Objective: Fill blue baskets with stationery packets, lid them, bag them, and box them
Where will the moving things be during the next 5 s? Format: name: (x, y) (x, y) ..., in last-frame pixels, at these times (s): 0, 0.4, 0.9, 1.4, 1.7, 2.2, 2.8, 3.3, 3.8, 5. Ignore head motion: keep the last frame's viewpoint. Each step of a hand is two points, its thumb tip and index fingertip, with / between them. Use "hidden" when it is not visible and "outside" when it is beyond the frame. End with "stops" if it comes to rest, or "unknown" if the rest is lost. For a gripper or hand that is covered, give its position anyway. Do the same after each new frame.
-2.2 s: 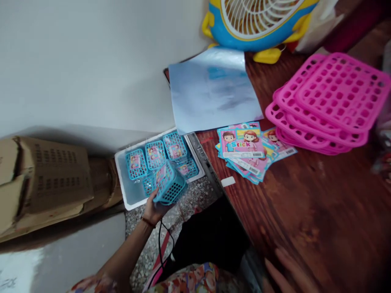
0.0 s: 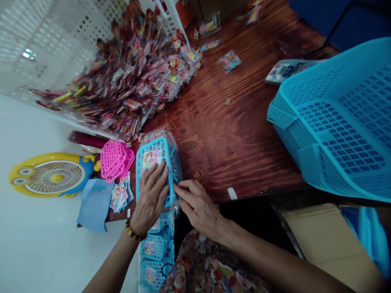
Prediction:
bagged blue basket with labelled lid: (159, 173) (161, 172) (158, 166) (156, 174) (152, 176) (154, 178) (123, 219) (120, 278) outside (110, 287)
left hand: (166, 187)/(170, 169) (170, 189)/(172, 169) (171, 188)/(172, 168) (150, 184)/(145, 164) (138, 186)/(134, 171) (137, 159)/(156, 161) (102, 212)/(121, 196) outside/(118, 279) outside/(120, 283) outside/(99, 291)
right hand: (181, 201)/(170, 186) (175, 197)/(174, 188) (177, 196)/(176, 187) (192, 181)/(186, 173) (171, 196)/(176, 171) (166, 192)/(171, 170) (142, 219)/(141, 195) (117, 251)/(124, 243) outside/(116, 262) outside/(120, 261)

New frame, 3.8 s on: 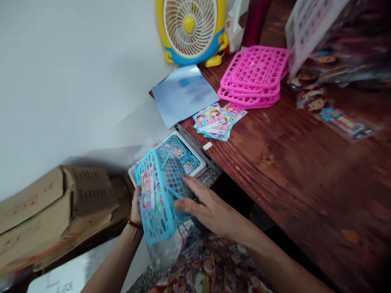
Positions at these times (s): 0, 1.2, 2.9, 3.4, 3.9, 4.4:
bagged blue basket with labelled lid: (160, 194) (169, 194) outside outside outside outside
left hand: (141, 186)/(157, 181) (141, 182)/(150, 174) (360, 124)/(359, 100) (368, 218)/outside (365, 222)/outside unknown
right hand: (174, 202)/(180, 177) (175, 242)/(189, 186) outside (330, 252)/(356, 231) (319, 242)/(348, 220) (315, 243)/(341, 221)

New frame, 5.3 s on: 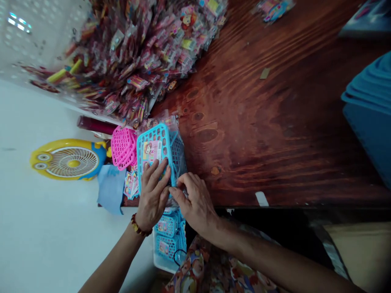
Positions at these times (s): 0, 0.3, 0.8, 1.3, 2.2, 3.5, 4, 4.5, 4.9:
bagged blue basket with labelled lid: (159, 158) (156, 158) (162, 164) (162, 164) (162, 161) (150, 167) (156, 168) (157, 165) (160, 164)
left hand: (169, 189)/(172, 169) (169, 188)/(172, 170) (156, 185)/(158, 167) (178, 211)/(158, 186) (173, 194)/(168, 183) (138, 172)/(137, 162) (157, 179)/(153, 170) stops
right hand: (172, 186)/(177, 190) (174, 187)/(176, 192) (188, 201)/(187, 206) (186, 207)/(178, 197) (180, 203)/(170, 188) (172, 192)/(172, 178) (185, 158)/(187, 157) (188, 153)/(191, 157) (188, 153)/(191, 155)

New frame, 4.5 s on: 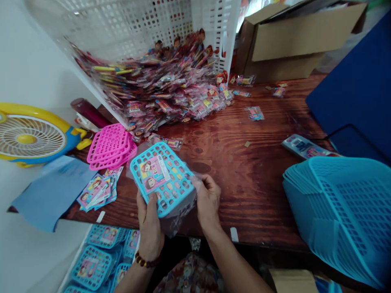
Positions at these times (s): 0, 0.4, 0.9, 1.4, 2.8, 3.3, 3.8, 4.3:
bagged blue basket with labelled lid: (163, 179) (164, 178) (171, 180) (169, 182) (155, 192) (159, 197) (154, 202) (131, 217)
left hand: (154, 192)/(148, 182) (154, 193)/(147, 183) (175, 181)/(182, 167) (189, 168)/(184, 170) (175, 176)/(180, 162) (145, 196)/(142, 172) (139, 207)/(143, 199) (113, 228)/(133, 212)
right hand: (194, 177)/(193, 182) (194, 177)/(193, 179) (195, 179)/(191, 179) (194, 174)/(191, 175) (181, 183)/(180, 184) (186, 193)/(185, 174) (185, 191)/(184, 173) (145, 250)/(151, 207)

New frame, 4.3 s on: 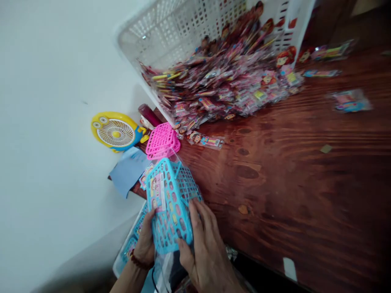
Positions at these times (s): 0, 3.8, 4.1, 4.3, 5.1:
right hand: (181, 238)/(189, 202) outside unknown

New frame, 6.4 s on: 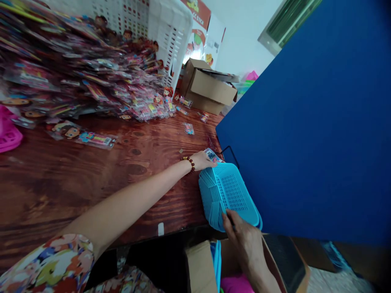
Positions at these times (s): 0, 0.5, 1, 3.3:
empty blue basket with handles: (233, 195) (230, 194) (237, 192) outside
right hand: (226, 216)/(224, 214) (222, 215)/(221, 213) (236, 212)/(234, 209) (139, 113)/(137, 106)

